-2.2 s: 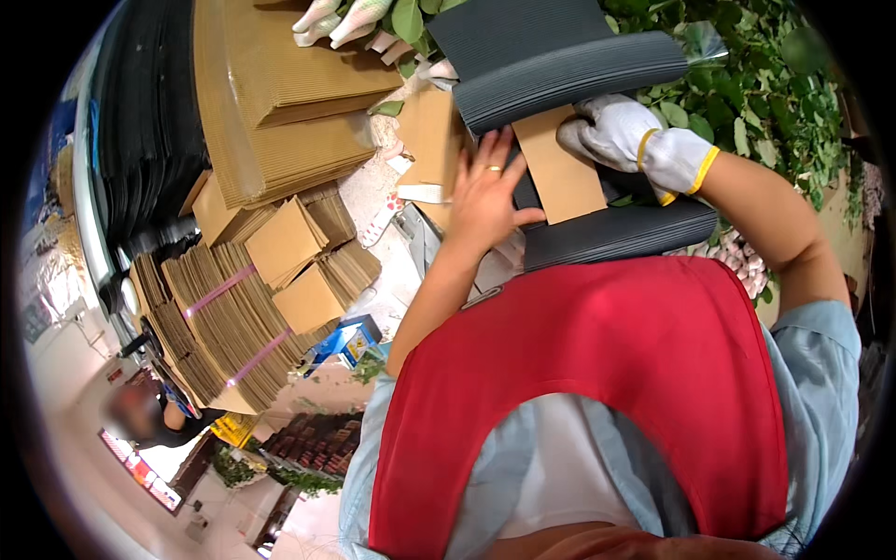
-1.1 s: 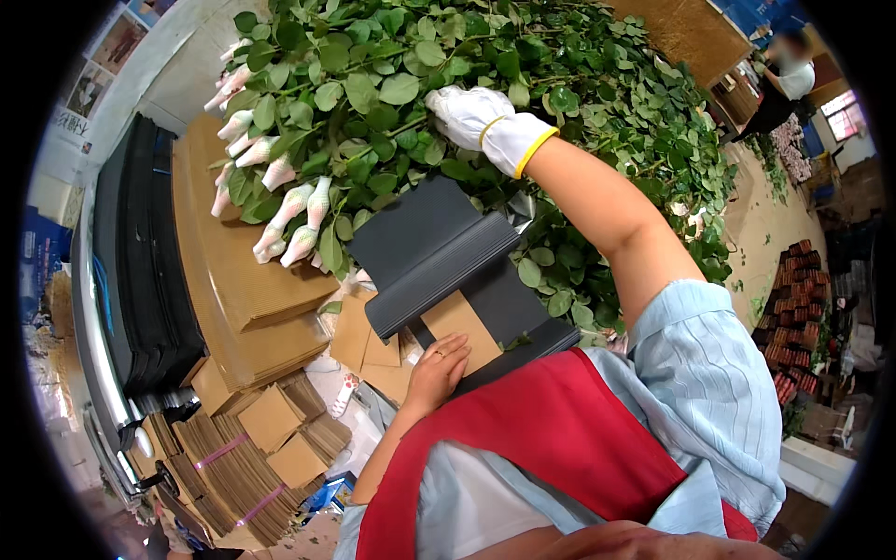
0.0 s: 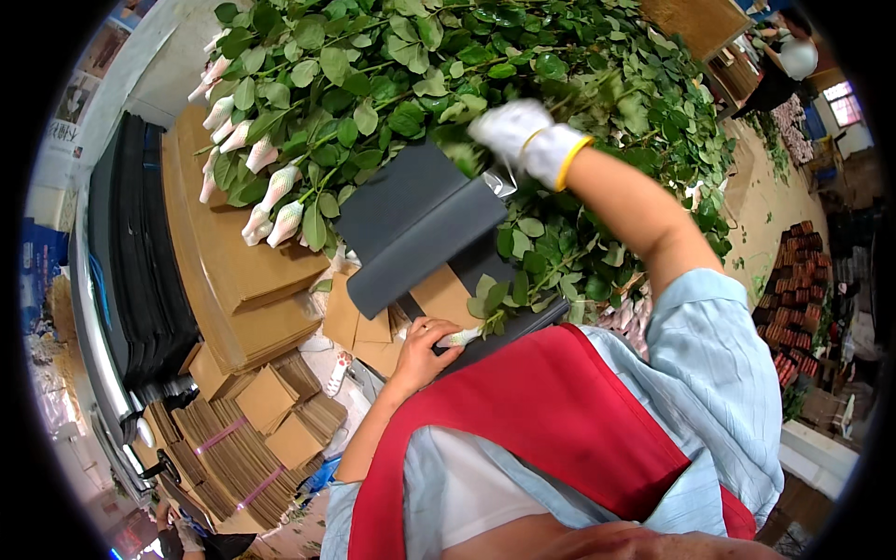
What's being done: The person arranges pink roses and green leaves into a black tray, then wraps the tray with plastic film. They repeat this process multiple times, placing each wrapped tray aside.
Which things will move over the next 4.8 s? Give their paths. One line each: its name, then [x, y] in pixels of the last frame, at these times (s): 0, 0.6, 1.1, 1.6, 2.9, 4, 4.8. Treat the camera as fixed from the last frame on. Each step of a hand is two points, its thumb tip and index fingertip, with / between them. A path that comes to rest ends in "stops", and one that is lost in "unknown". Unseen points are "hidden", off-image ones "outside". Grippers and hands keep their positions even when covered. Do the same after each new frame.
pink rose with leafy stem: [483, 325] [469, 317] [457, 309] [474, 330] [460, 336] stops
bunch of pink roses: [469, 140] [549, 243] [468, 314] [472, 284] [420, 297] stops
bunch of pink roses: hidden hidden hidden hidden [280, 93] outside [485, 279]
left hand: [458, 349]/[455, 326] [460, 340]/[460, 321] [465, 341]/[463, 321] [471, 344]/[469, 321] [454, 326]/[447, 294] [457, 328]/[444, 291] [466, 315]/[450, 286]
right hand: [509, 141]/[498, 138] [668, 181]/[651, 146] [498, 327]/[488, 313] [487, 259]/[478, 245] [350, 69]/[359, 61] outside [486, 259]/[455, 246]

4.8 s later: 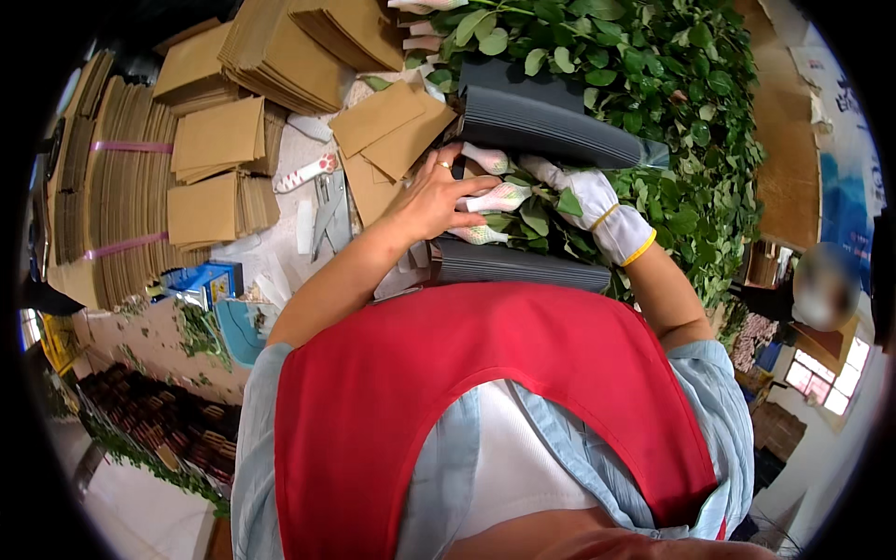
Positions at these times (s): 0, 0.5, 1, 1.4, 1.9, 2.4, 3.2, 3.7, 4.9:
bunch of pink roses: [525, 203] [577, 236] [505, 226] [504, 227] [502, 228] [500, 225] [604, 224] [483, 199] [480, 182]
white mesh bud sleeve: hidden hidden [471, 153] [433, 136] [401, 169] [401, 169] hidden hidden hidden
white mesh bud sleeve: hidden hidden [464, 229] [464, 229] [464, 229] [367, 227] hidden hidden hidden
left hand: [479, 219]/[491, 182] [475, 226]/[494, 189] [464, 173]/[455, 161] [406, 145]/[405, 145] [372, 181]/[368, 176] [352, 232]/[340, 225] [468, 228]/[476, 191] [474, 237]/[488, 182] [469, 226]/[484, 191]
right hand: [541, 189]/[526, 156] [611, 242]/[577, 199] [526, 234]/[508, 191] [516, 243]/[500, 192] [516, 235]/[497, 187] [509, 221]/[486, 175] [619, 208]/[605, 172] [499, 211]/[509, 206] [503, 189]/[505, 177]

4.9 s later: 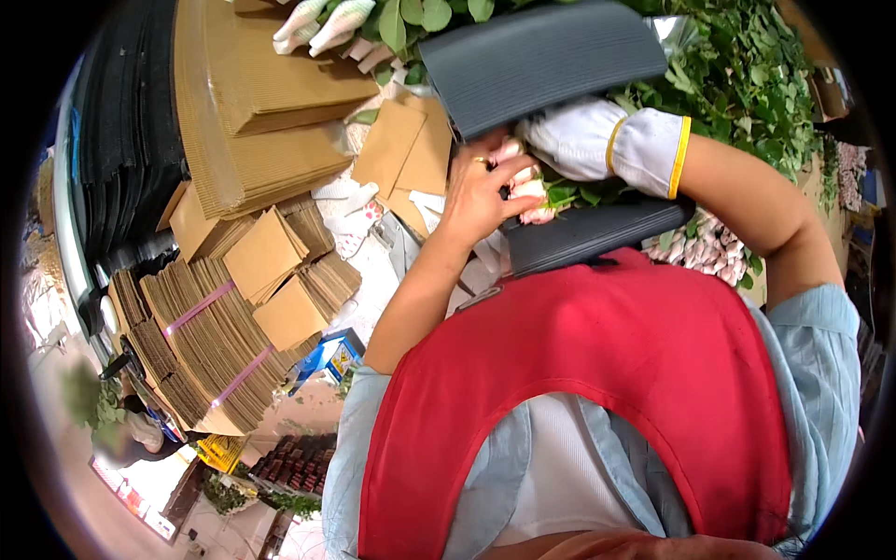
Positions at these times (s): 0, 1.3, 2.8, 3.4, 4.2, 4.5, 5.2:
black corrugated wrapping sheet: [543, 63] [543, 63] [630, 209] [577, 157] [612, 175] [615, 187] [569, 193]
left hand: [533, 200]/[528, 160] [526, 178]/[523, 144] outside [516, 238]/[525, 214] [524, 242]/[527, 217] [512, 250]/[526, 232] [525, 230]/[522, 203]
right hand: [544, 152]/[539, 137] [552, 122]/[561, 125] [556, 206]/[502, 186] [620, 254]/[590, 227] [577, 154]/[550, 146] [567, 157]/[583, 160] [509, 34]/[499, 27]

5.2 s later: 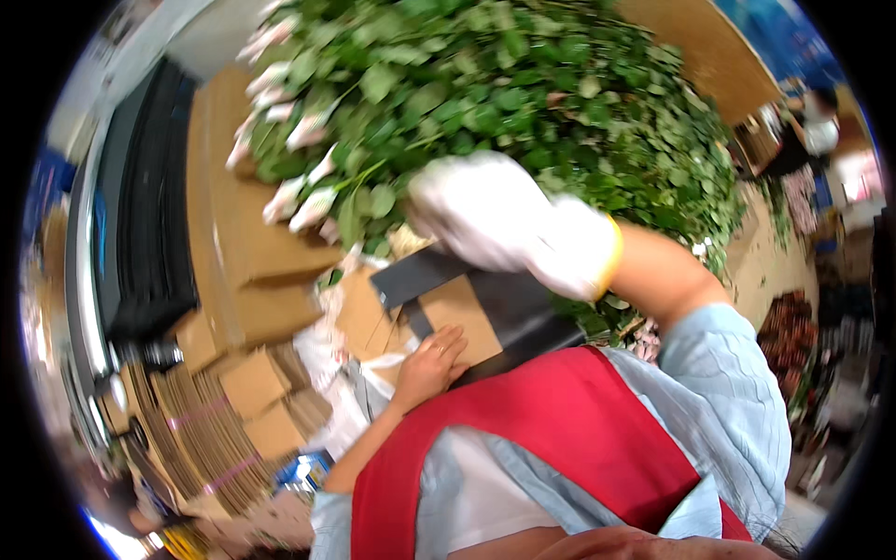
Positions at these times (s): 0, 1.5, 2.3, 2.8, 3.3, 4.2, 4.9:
pink rose with leafy stem: hidden [471, 351] [509, 334] [490, 348] [493, 344] [481, 334] [481, 334]
bunch of pink roses: hidden hidden outside outside hidden [836, 168] [420, 255]
left hand: [464, 367]/[460, 346] [431, 360]/[435, 338] [463, 368]/[474, 349] [462, 364]/[463, 341] [469, 363]/[469, 338] [312, 105]/[310, 79] [340, 364]/[326, 343]
right hand: [438, 226]/[431, 220] [502, 347]/[495, 336] outside outside unknown

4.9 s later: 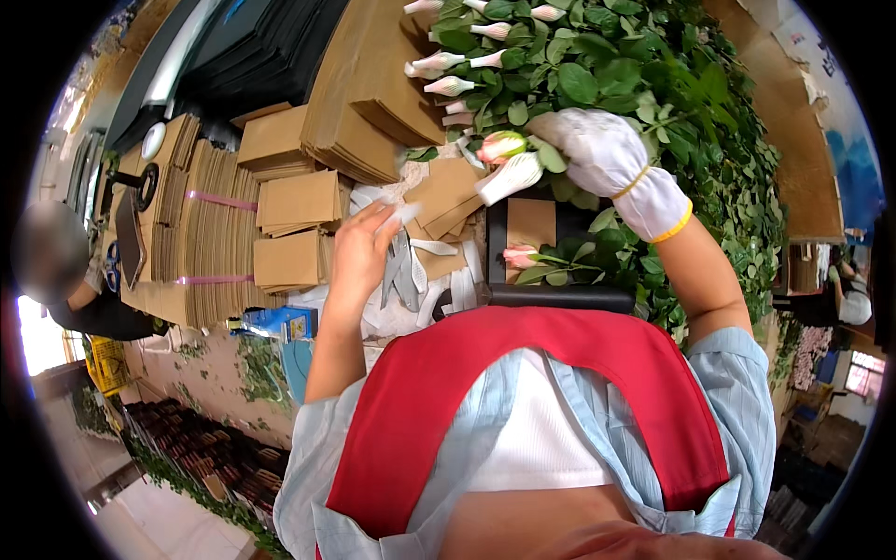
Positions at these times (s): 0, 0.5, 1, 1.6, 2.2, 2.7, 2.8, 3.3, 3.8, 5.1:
pink rose with leafy stem: [539, 258] [539, 258] [546, 255] [531, 280] [525, 274] stops
bunch of pink roses: [539, 154] [537, 150] [800, 113] [555, 241] [542, 231] [536, 242] [545, 240] [550, 239] [550, 236] [532, 251]
pink rose with leafy stem: hidden hidden hidden hidden hidden hidden hidden [552, 20] [564, 28] [542, 211]
white mesh bud sleeve: hidden hidden hidden hidden hidden hidden hidden [536, 14] [538, 15] [523, 206]
left hand: [411, 214]/[408, 190] [431, 245]/[422, 204] [521, 263]/[530, 244] [514, 294]/[523, 276] [521, 271]/[528, 244] [495, 254]/[505, 240] [500, 250]/[507, 240] [510, 256]/[515, 226] [511, 257]/[517, 227] [512, 248]/[519, 220]
right hand: [553, 149]/[530, 130] [553, 137]/[526, 106] [741, 148]/[740, 119] [587, 254]/[563, 228] [571, 232]/[547, 204] [587, 234]/[578, 212] [614, 243]/[614, 225] [666, 130]/[664, 120] [671, 104]/[670, 99] [573, 230]/[579, 220]

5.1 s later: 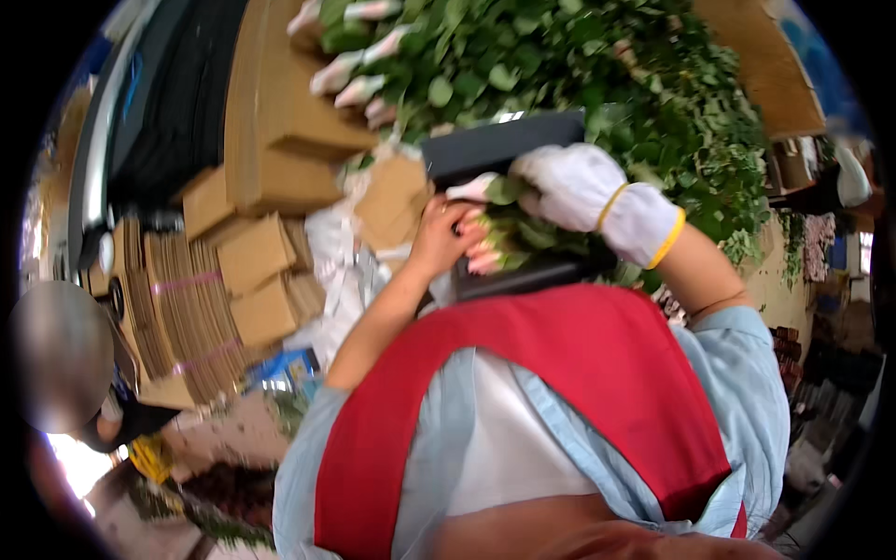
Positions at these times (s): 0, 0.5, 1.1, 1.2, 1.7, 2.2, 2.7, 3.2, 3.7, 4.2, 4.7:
black corrugated wrapping sheet: [525, 277] [525, 277] [525, 277] [525, 277] [525, 277] [525, 277] [566, 294] [508, 233] [511, 262] [542, 256] [517, 274]
small brown cardboard piece: hidden hidden hidden hidden hidden hidden hidden hidden [343, 227] [500, 220] [499, 224]
pink rose with leafy stem: [493, 189] [494, 208] [557, 177] [520, 185] [475, 193] [469, 187] [483, 184] hidden hidden hidden hidden
white mesh bud sleeve: [472, 189] [487, 212] [485, 219] [487, 224] [490, 227] [460, 211] hidden hidden hidden hidden hidden
left hand: [476, 233]/[475, 202] [480, 217]/[482, 203] [474, 217]/[482, 204] [478, 228]/[481, 209] [483, 233]/[484, 210] [447, 231]/[450, 206] [442, 255]/[442, 247] [464, 182]/[457, 177] [457, 178]/[457, 162] [451, 181]/[440, 194] [491, 270]/[499, 217]
right hand: [531, 199]/[536, 185] [523, 216]/[523, 199] [575, 190]/[585, 184] [558, 196]/[559, 181] [515, 191]/[490, 176] [516, 207]/[497, 179] [598, 355]/[594, 347] [506, 242]/[472, 202] [359, 189]/[353, 180] [512, 204]/[530, 201] [535, 228]/[544, 222]

